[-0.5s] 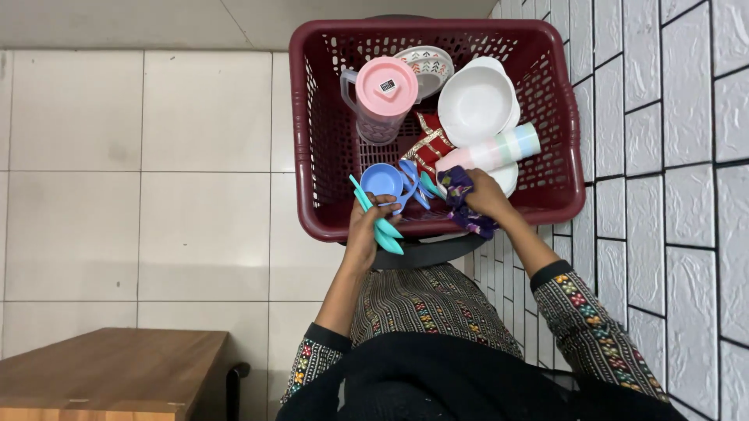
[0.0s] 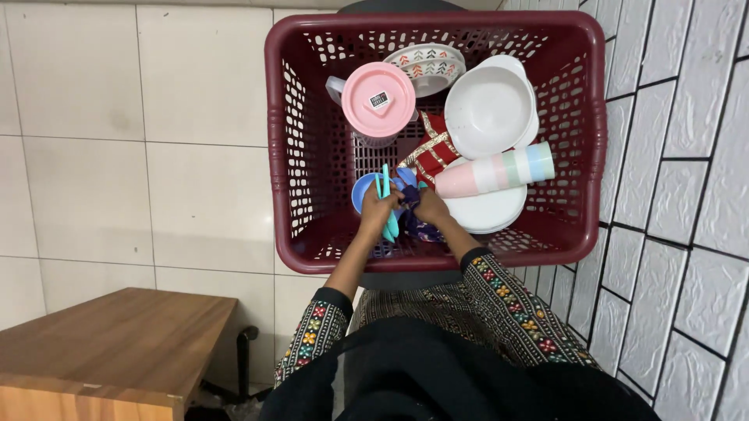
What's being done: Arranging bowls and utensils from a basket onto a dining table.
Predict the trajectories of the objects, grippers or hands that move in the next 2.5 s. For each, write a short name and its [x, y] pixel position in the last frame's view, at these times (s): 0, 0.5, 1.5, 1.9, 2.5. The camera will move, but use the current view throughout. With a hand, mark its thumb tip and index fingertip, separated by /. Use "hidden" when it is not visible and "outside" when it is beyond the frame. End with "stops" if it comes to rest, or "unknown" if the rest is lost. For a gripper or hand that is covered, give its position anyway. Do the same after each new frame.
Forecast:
bunch of teal plastic spoons: [387, 208] [391, 209] [400, 323] [388, 334] [338, 341]
purple floral cloth: [417, 215] [454, 196] [420, 277] [399, 277] [356, 305]
single teal plastic spoon: [429, 207] [424, 205] [419, 355] hidden hidden
left hand: [395, 196]/[394, 185] [410, 191]/[405, 190] [418, 320]/[419, 278] [410, 330]/[398, 304] [335, 325]/[343, 309]
right hand: [413, 206]/[419, 196] [468, 175]/[452, 176] [410, 290]/[430, 255] [394, 289]/[395, 268] [357, 320]/[359, 290]

